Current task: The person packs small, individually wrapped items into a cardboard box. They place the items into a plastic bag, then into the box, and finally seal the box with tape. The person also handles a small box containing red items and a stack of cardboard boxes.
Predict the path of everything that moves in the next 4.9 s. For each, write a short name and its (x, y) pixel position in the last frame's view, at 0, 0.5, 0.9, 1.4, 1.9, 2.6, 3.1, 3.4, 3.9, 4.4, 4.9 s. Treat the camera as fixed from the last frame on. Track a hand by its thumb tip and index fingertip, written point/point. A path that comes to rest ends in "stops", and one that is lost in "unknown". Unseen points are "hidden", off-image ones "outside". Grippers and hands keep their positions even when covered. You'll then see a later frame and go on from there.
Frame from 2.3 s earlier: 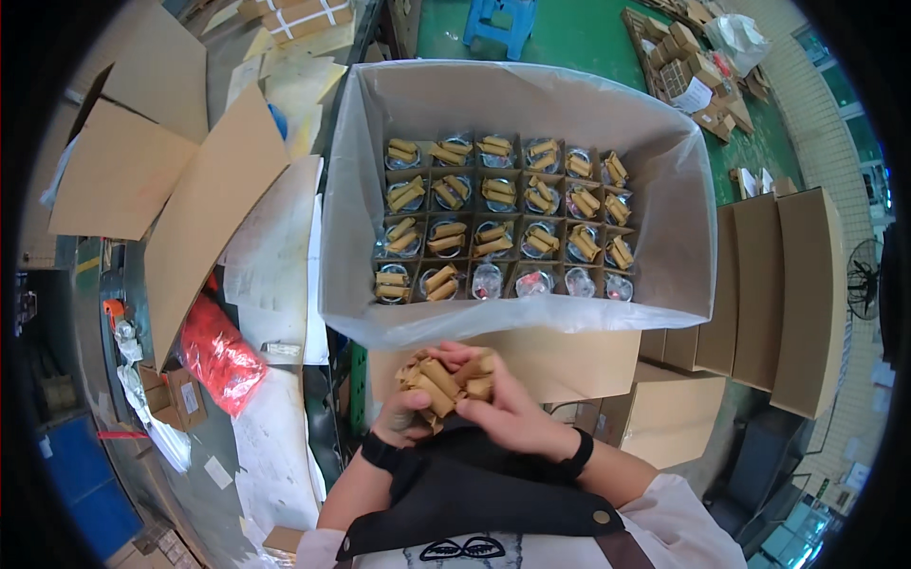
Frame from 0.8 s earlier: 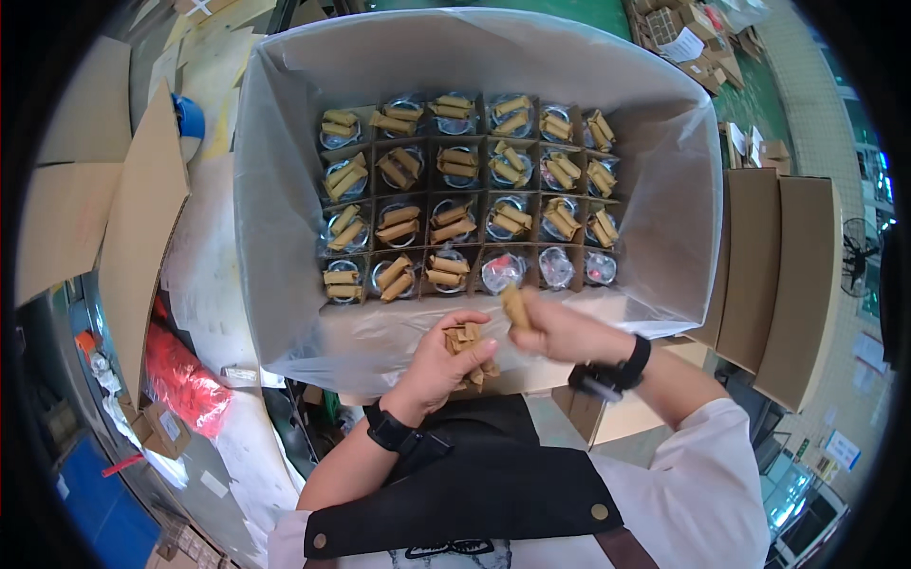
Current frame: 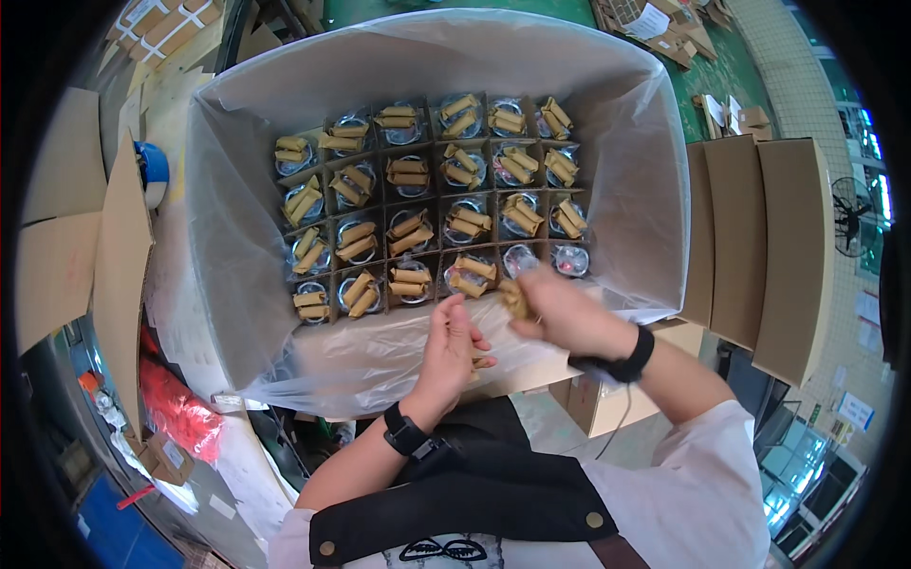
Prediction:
bunch of small brown paper packets: (473, 356) (474, 325) (575, 261) (564, 271) hidden hidden hidden hidden hidden hidden hidden
translucent plastic liner bag: (438, 206) (438, 206) (438, 206) (438, 206) (457, 189) (464, 160) (431, 164) (436, 167) (425, 160) (432, 187) (430, 202)
left hand: (457, 309)/(465, 297) (454, 298)/(474, 302) (536, 366)/(547, 349) (347, 376)/(361, 375) (368, 293)/(357, 312) (346, 219)/(309, 200) (555, 299)/(567, 268) (478, 206)/(477, 173) (202, 102)/(235, 133) (368, 284)/(368, 278) (410, 271)/(400, 230)
right hand: (516, 324)/(519, 289) (474, 358)/(483, 332) (572, 279)/(580, 270) (545, 331)/(544, 283) (657, 281)/(655, 283) (675, 284)/(686, 274) (620, 273)/(639, 280) (571, 143)/(573, 142) (590, 41)/(615, 64) (557, 241)/(556, 239) (503, 235)/(524, 196)

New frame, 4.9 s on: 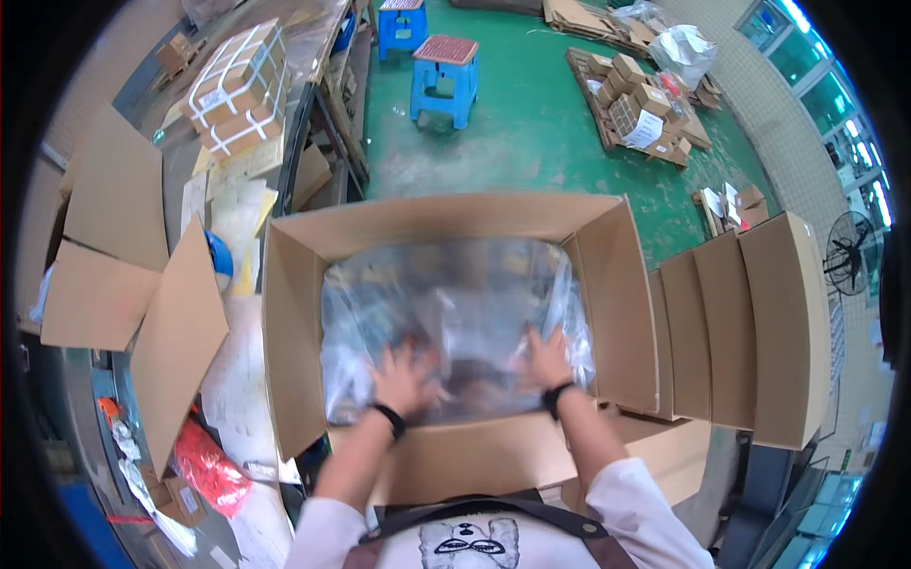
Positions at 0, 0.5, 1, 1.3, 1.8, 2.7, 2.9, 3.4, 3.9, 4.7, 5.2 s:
translucent plastic liner bag: (455, 334) (448, 334) (454, 353) (454, 353) hidden hidden hidden hidden hidden hidden hidden
large cardboard box with dividers: (458, 341) (458, 341) (458, 341) (458, 341) (458, 341) (458, 341) (458, 341) (472, 335) (480, 329) (465, 332) (458, 333)
flat cardboard sheet: (177, 339) (177, 339) (185, 330) (344, 314) (446, 358) (464, 324) (470, 329) (470, 329) (470, 329) (470, 329) hidden
left hand: (436, 389)/(430, 355) (449, 438)/(449, 414) (179, 380)/(190, 374) (440, 470)/(456, 457) (414, 418)/(382, 392) (398, 375)/(375, 337) (347, 414)/(344, 408) (298, 490)/(313, 480) (327, 371)/(329, 352) (435, 390)/(427, 379) (436, 372)/(435, 344)
right hand: (515, 363)/(534, 328) (447, 389)/(439, 354) (459, 443)/(456, 425) (492, 452)/(481, 442) (544, 411)/(544, 406) (547, 371)/(563, 340) (586, 430)/(616, 418) (601, 468)/(587, 466) (695, 354)/(693, 352) (537, 333)/(527, 315) (538, 347)/(526, 310)

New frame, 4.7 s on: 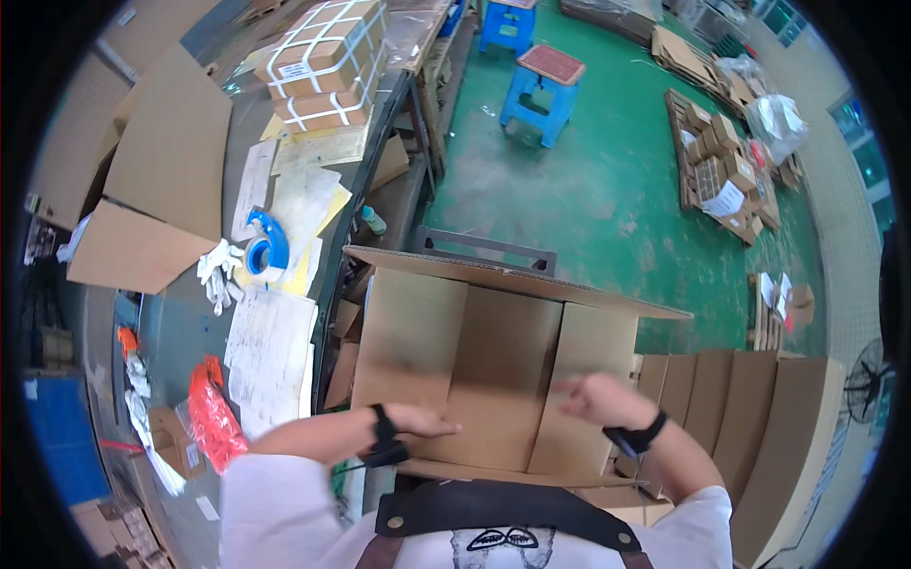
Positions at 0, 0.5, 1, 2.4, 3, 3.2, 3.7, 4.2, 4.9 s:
large cardboard box with dividers: (498, 373) (490, 367) (482, 362) (495, 369) stops
blue tape dispenser: (266, 246) (266, 246) (266, 246) (531, 411) (431, 390) (407, 387) (403, 387) (450, 396) (643, 384)
left hand: (456, 431)/(450, 412) (462, 410)/(468, 385) (406, 350)/(390, 333) (493, 396)/(501, 398) (367, 365)/(365, 366) (367, 370)/(356, 361) (384, 363)/(377, 355) (415, 364)/(392, 339) (621, 428)/(615, 410)
right hand: (564, 415)/(561, 391) (560, 411)/(561, 374) (426, 320)/(432, 309) (560, 416)/(548, 391) (456, 407)/(435, 376) (424, 406)/(412, 374) (423, 407)/(410, 375) (465, 401)/(479, 403) (629, 400)/(643, 400)

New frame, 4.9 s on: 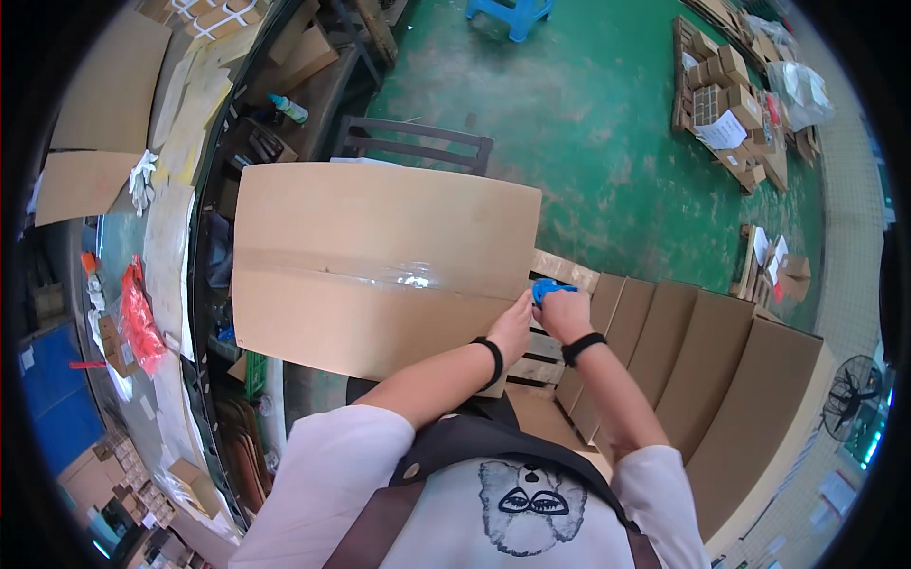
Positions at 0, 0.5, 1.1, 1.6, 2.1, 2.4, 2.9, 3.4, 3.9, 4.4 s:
large cardboard box with dividers: (384, 273) (384, 273) (382, 276) (381, 277) (477, 277) (561, 326) (564, 339) (557, 327) stops
blue tape dispenser: (551, 293) (322, 231) (156, 240) stops
left hand: (521, 345)/(516, 322) (321, 271)/(345, 251) (241, 239)/(237, 232) (233, 217)/(242, 227) (405, 127)/(391, 138) (616, 210)/(597, 204) (611, 256)/(598, 243) (581, 277)/(587, 259) (543, 311)/(547, 286) (776, 292)/(763, 265)
right hand: (532, 311)/(556, 315) (420, 302)/(442, 251) (538, 322)/(534, 324) (502, 284)/(504, 299) (549, 382)/(530, 391) (547, 439)/(530, 439) (539, 429)/(526, 428) (533, 401)/(525, 406) (531, 389)/(537, 403) outside/(633, 566)

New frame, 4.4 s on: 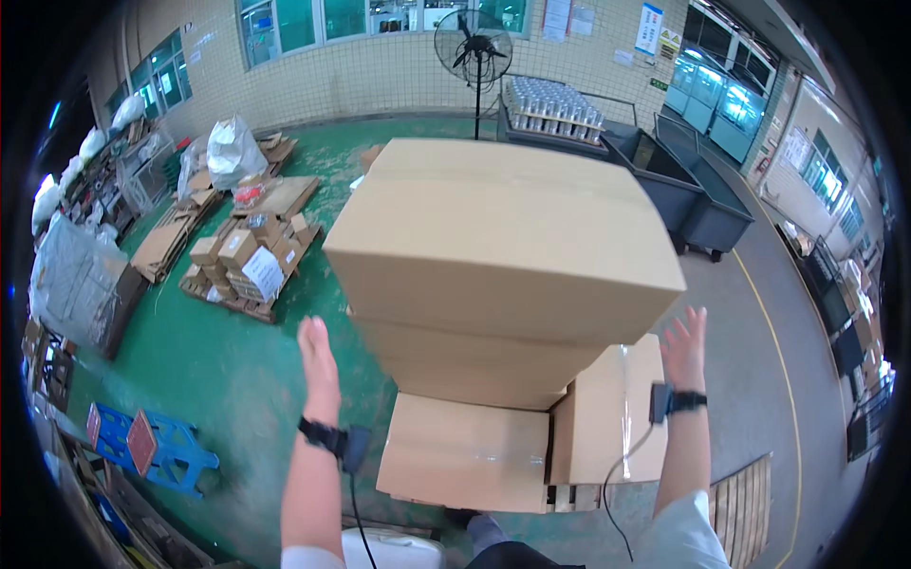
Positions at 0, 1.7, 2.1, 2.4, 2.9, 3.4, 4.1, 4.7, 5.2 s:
large taped cardboard box: (505, 235) (456, 412) outside outside outside outside outside outside outside
silver utility knife: hidden hidden hidden hidden hidden hidden hidden outside (378, 512)
left hand: (316, 325)/(310, 321) (310, 451)/(343, 448) outside outside outside outside unknown
right hand: (704, 314)/(686, 312) (659, 367)/(640, 371) (483, 429)/(480, 441) (416, 501)/(425, 512) (387, 533)/(390, 533) (406, 518)/(414, 518) outside outside (384, 504)/(384, 498)

